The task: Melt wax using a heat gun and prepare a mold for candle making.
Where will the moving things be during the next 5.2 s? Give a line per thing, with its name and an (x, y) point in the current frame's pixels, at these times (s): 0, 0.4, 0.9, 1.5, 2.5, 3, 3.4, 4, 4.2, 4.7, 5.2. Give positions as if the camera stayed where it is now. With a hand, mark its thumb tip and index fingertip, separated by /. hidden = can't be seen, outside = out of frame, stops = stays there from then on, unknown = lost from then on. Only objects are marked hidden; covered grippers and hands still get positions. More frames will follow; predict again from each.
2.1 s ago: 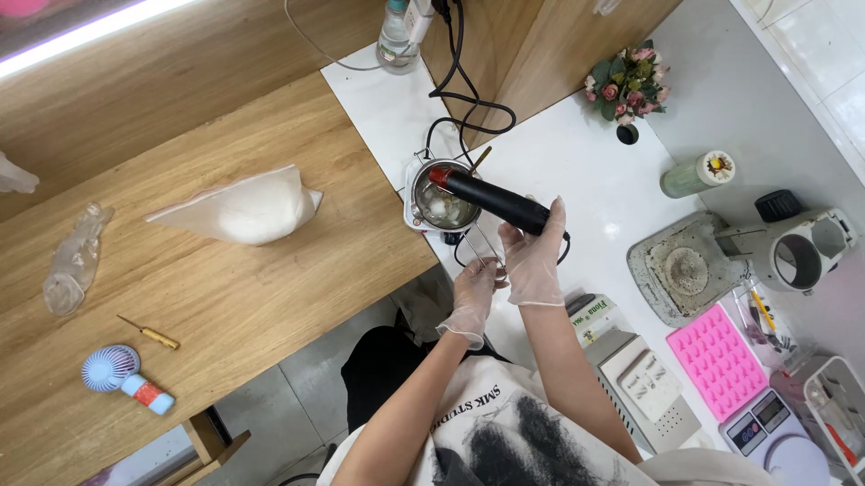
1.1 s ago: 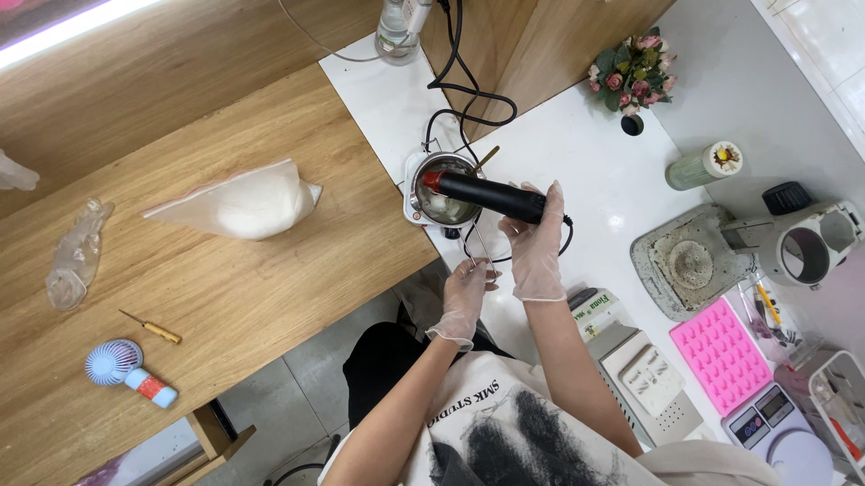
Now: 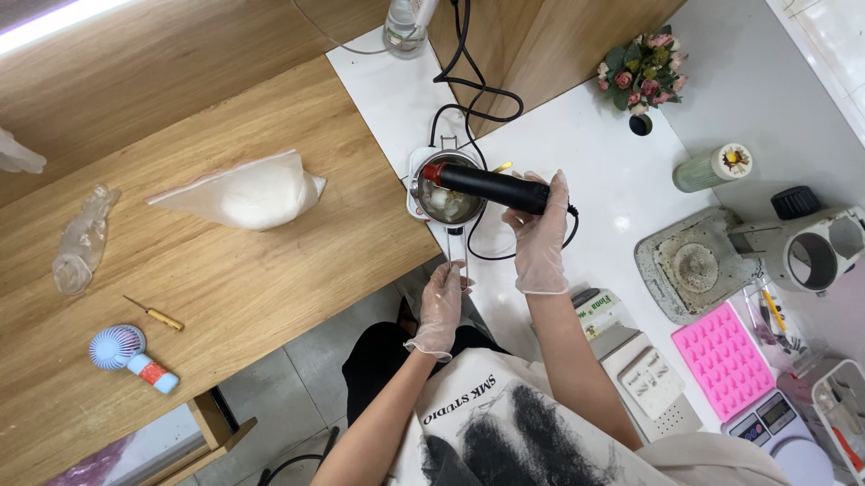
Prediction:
black heat gun with red nozzle: (489, 186) (491, 186) (492, 186) (489, 190) (507, 201) stops
steel melting pot with wire handle: (450, 192) (448, 190) (450, 191) (452, 190) (448, 191) (453, 193) (454, 191) (455, 197) (461, 188) (467, 179) (466, 181)
left hand: (455, 269)/(464, 266) (455, 269)/(465, 265) (458, 269)/(467, 265) (464, 268)/(473, 265) (517, 246)/(509, 232) (514, 214)/(530, 218) (522, 209)/(536, 218) (545, 205)/(575, 205) (555, 191)/(588, 191) (638, 102)/(671, 104) (541, 123)/(563, 125)
right hand: (563, 178)/(526, 180) (566, 178)/(528, 180) (567, 180)/(529, 183) (562, 180)/(527, 183) (577, 219)/(543, 211) (573, 219)/(538, 212) stops

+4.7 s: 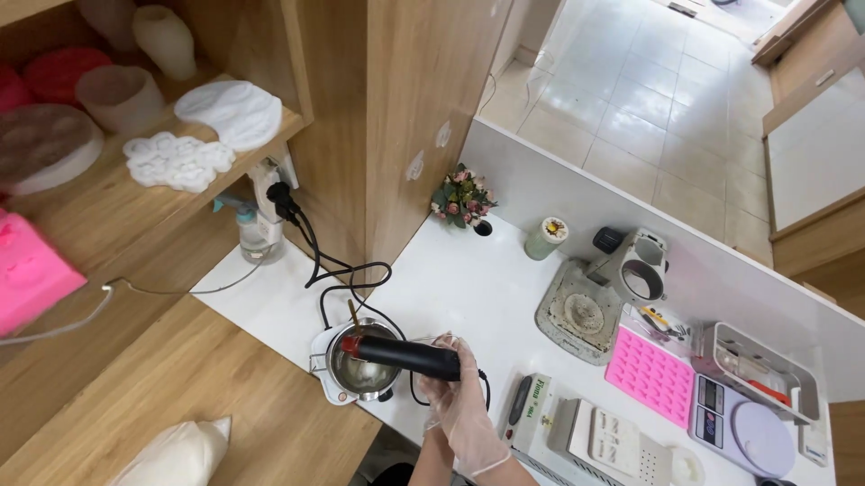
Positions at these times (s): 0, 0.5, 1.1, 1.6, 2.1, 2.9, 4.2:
black heat gun with red nozzle: (403, 355) (408, 360) (416, 367) (406, 376) (405, 379) (402, 380) (415, 380)
steel melting pot with wire handle: (364, 362) (363, 367) (362, 373) (360, 379) (366, 377) (370, 375) (360, 379)
left hand: (465, 234)/(488, 225) (402, 284)/(420, 277) (421, 338)/(434, 338) (423, 358)/(438, 355) (428, 361)/(448, 347) (433, 364)/(449, 346) (429, 363)/(437, 356)
right hand: (464, 346)/(439, 355) (469, 348)/(441, 360) (478, 360)/(448, 369) (468, 366)/(441, 376) (467, 369)/(437, 377) (464, 369)/(436, 380) (473, 376)/(448, 374)

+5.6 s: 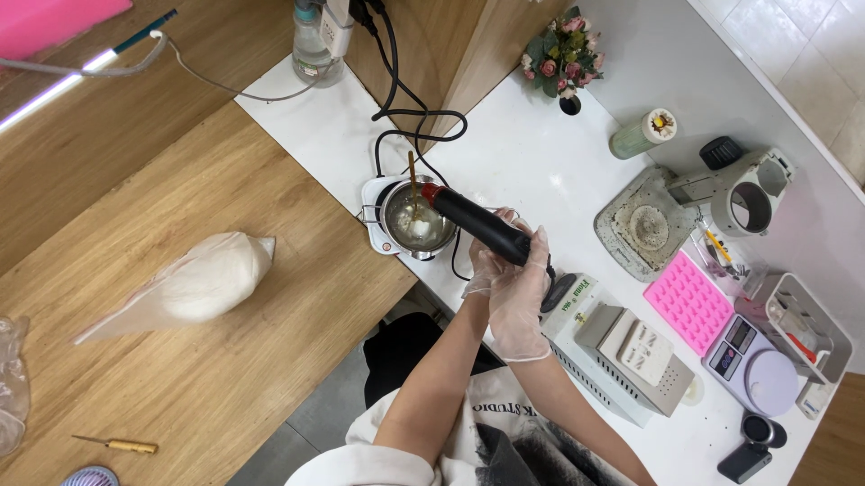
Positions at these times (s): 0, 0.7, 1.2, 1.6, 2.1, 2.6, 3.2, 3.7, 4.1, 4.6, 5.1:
black heat gun with red nozzle: (478, 223) (476, 226) (499, 223) (504, 211) (494, 213) (497, 218) (482, 206) (468, 213) (500, 213) (494, 219) (486, 226)
steel melting pot with wire handle: (418, 217) (419, 219) (420, 217) (420, 214) (417, 214) (415, 214) (414, 211) (409, 210) (397, 207) stops
left hand: (493, 221)/(505, 213) (493, 222)/(505, 212) (502, 228)/(499, 224) (500, 232)/(502, 224) (503, 232)/(501, 224) (501, 232)/(499, 226) (493, 245)/(495, 243) (482, 258)/(484, 255) (455, 265)/(456, 266) (464, 278)/(468, 270) (459, 279)/(467, 268)
right hand: (542, 234)/(514, 226) (540, 235)/(511, 228) (558, 230)/(534, 219) (538, 198)/(528, 194) (530, 203)/(521, 199) (528, 208)/(520, 203) (473, 188)/(479, 192) (478, 182)/(473, 195) (543, 180)/(520, 188) (546, 190)/(514, 201) (549, 212)/(518, 207)

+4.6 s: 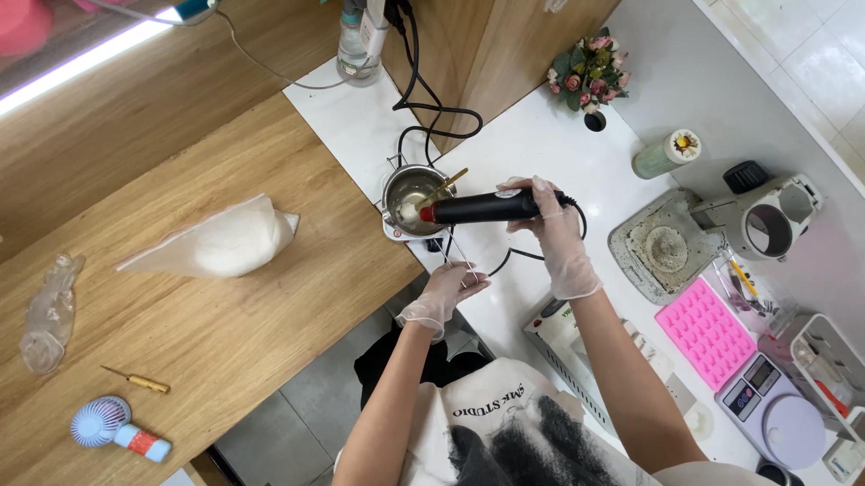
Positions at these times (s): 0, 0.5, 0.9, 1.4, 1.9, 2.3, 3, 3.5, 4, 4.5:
black heat gun with red nozzle: (489, 207) (485, 218) (513, 207) (526, 193) (539, 174) (536, 177) (536, 187) stops
left hand: (466, 273)/(472, 267) (462, 275)/(471, 266) (463, 270)/(469, 269) (447, 273)/(452, 277) (437, 272)/(442, 274) (441, 270)/(446, 272) (405, 252)/(422, 270) (395, 259)/(414, 274) stops
right hand: (536, 179)/(509, 190) (545, 207)/(518, 202) (592, 199)/(544, 201) (589, 215)/(552, 214) (573, 214)/(560, 205) (571, 218)/(558, 206) (486, 200)/(483, 204) (418, 259)/(426, 250) (422, 257)/(426, 256) (420, 255)/(431, 258)

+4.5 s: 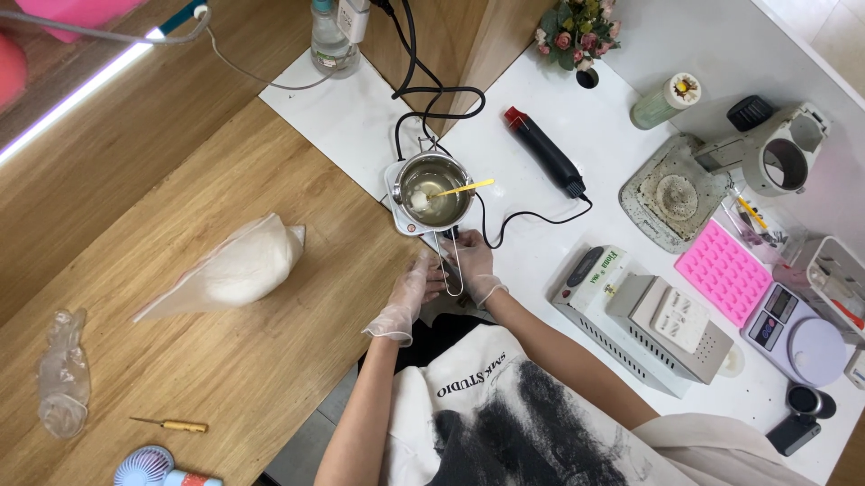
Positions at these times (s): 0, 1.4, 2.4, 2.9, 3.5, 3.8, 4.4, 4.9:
steel melting pot with wire handle: (434, 190) (434, 190) (426, 190) (478, 216) (605, 242) (636, 259) (690, 269) (703, 272)
long gold spoon: (461, 189) (461, 189) (452, 192) (495, 209) (645, 244) (644, 261) (731, 297) (728, 300)
left hand: (423, 251)/(440, 264) (432, 271)/(443, 276) (442, 241)/(446, 257) (465, 275)/(450, 286) (566, 285)/(543, 296) (594, 299)/(570, 311) (664, 329)/(640, 347) (677, 333)/(649, 347)
right hand: (442, 239)/(453, 240) (443, 228)/(445, 232) (466, 172)/(456, 178) (523, 204)/(513, 205) (686, 267)/(664, 257) (700, 282)/(673, 274) (802, 307)/(768, 303) (790, 301)/(759, 302)

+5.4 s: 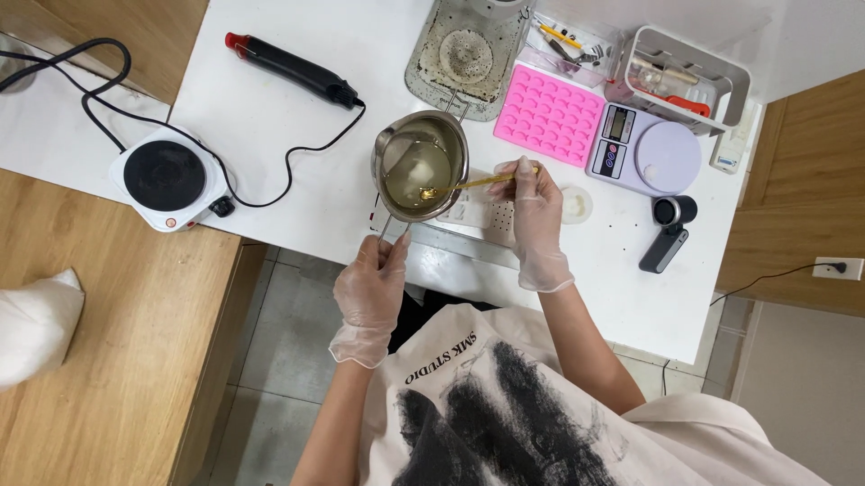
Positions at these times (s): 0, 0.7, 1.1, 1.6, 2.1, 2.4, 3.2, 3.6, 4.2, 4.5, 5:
long gold spoon: (476, 182) (498, 206) (496, 207) (483, 217) (470, 196) (467, 191) (492, 204) (491, 204) (484, 205) (478, 208) (476, 207)
right hand: (525, 162)/(502, 175) (548, 188)/(527, 199) (542, 192)/(524, 204) (526, 217)/(519, 225) (513, 183)/(499, 190) (516, 172)/(496, 185) (541, 186)/(523, 196) (536, 190)/(522, 201) (526, 202)/(515, 206) (518, 208)/(513, 212) (514, 209)/(510, 214)

